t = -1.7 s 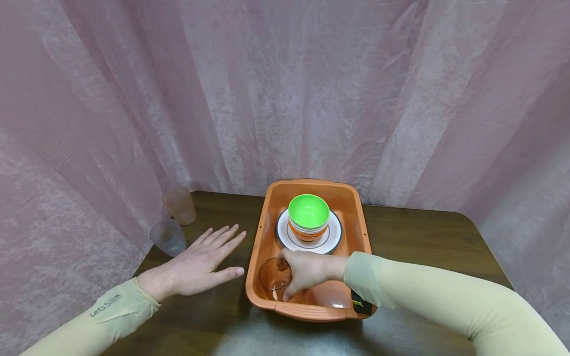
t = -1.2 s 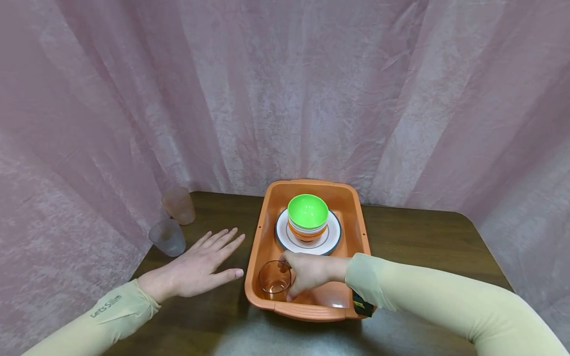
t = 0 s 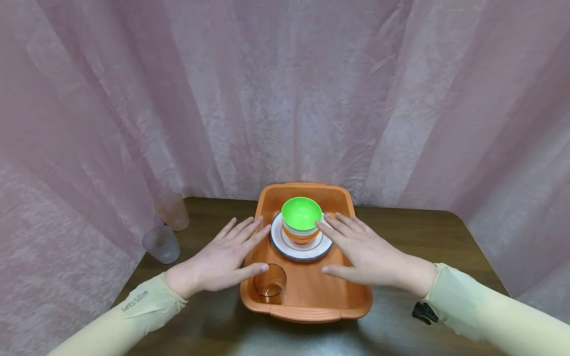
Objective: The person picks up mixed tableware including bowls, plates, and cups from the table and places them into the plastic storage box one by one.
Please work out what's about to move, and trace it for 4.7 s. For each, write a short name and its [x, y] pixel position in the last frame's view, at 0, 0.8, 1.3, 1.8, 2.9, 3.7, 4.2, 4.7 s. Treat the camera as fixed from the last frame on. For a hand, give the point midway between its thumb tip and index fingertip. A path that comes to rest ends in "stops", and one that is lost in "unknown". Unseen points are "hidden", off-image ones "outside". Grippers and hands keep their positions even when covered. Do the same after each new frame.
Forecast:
frosted greyish clear cup: [161, 244] [161, 244] [161, 244] [161, 244] [163, 244] [164, 242] [176, 230] [202, 219]
left hand: [266, 244] [263, 249] [216, 239] [151, 236] [167, 244] [167, 247] [180, 234] [206, 225]

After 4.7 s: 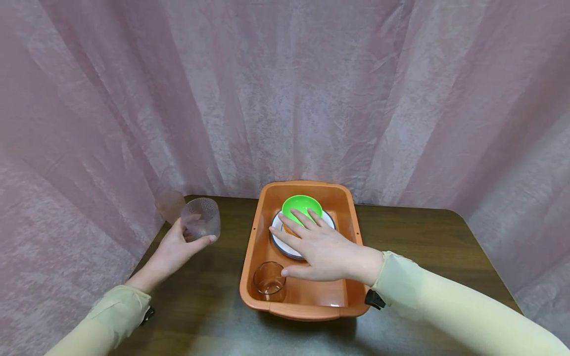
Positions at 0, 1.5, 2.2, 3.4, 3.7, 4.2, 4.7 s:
frosted greyish clear cup: [200, 221] [320, 230] [328, 234] [319, 260] [314, 273] [308, 280] [303, 284]
left hand: [205, 224] [315, 238] [325, 242] [281, 258] unknown
right hand: [274, 249] [346, 237] [325, 233] [314, 260] [310, 275] [306, 283] [304, 285]

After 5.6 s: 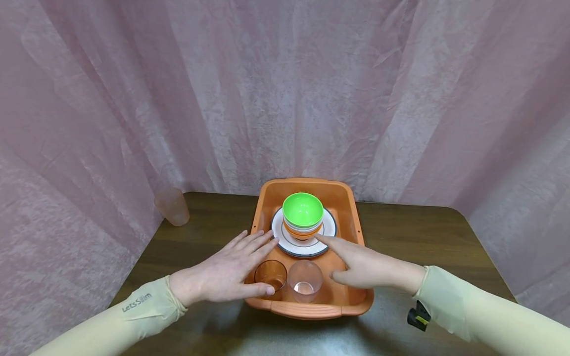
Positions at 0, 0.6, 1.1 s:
left hand: [273, 262] [271, 254] [267, 251]
right hand: [319, 252] [336, 247] unknown

